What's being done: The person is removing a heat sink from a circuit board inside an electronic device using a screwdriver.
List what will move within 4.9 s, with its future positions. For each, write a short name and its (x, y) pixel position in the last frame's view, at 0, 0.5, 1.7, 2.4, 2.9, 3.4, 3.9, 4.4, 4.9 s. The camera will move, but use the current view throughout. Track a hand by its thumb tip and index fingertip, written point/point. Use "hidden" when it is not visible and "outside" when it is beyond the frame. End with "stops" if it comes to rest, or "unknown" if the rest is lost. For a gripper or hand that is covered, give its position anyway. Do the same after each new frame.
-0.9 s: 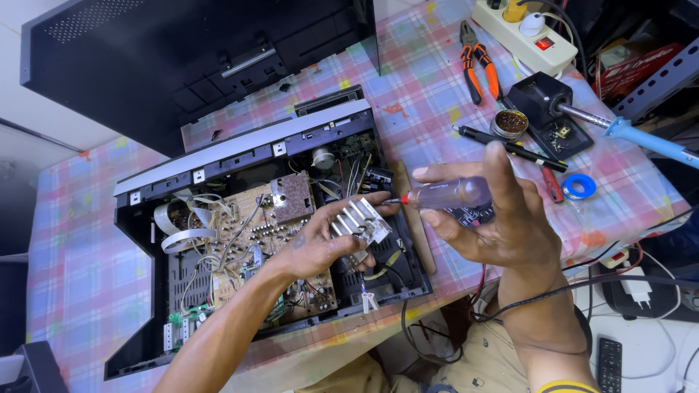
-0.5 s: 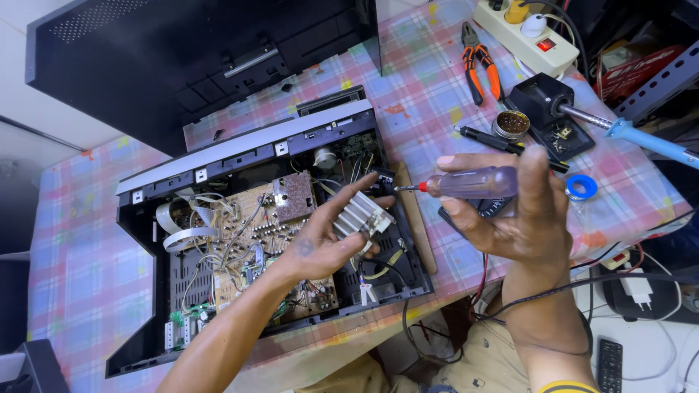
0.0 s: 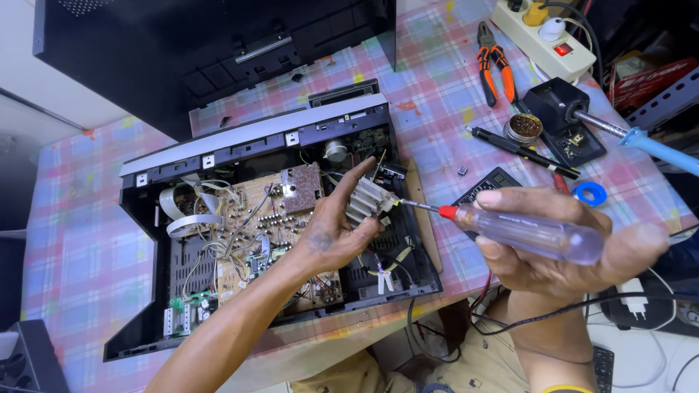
screwdriver with clear purple handle: (502, 227) (468, 233) (458, 231) (437, 234) (437, 232) (434, 240) (428, 237) (427, 223) (409, 234)
silver finned heat sink: (369, 201) (369, 200) (368, 198) (366, 198) (358, 194) (349, 191) (341, 189) (346, 187) (339, 185)
left hand: (374, 221)/(374, 157) (372, 217)/(374, 157) (370, 214)/(369, 153) (368, 217)/(369, 153) (366, 211)/(368, 155) (358, 209)/(359, 151) (361, 201)/(352, 148) (360, 201)/(358, 166) (355, 197)/(353, 172)
right hand: (492, 243)/(478, 238) (460, 244)/(586, 253) (454, 241)/(560, 252) (432, 240)/(497, 255) (430, 242)/(472, 237) (443, 276)/(447, 296) (443, 267)/(496, 276) (421, 237)/(512, 260) (433, 259)/(483, 281)

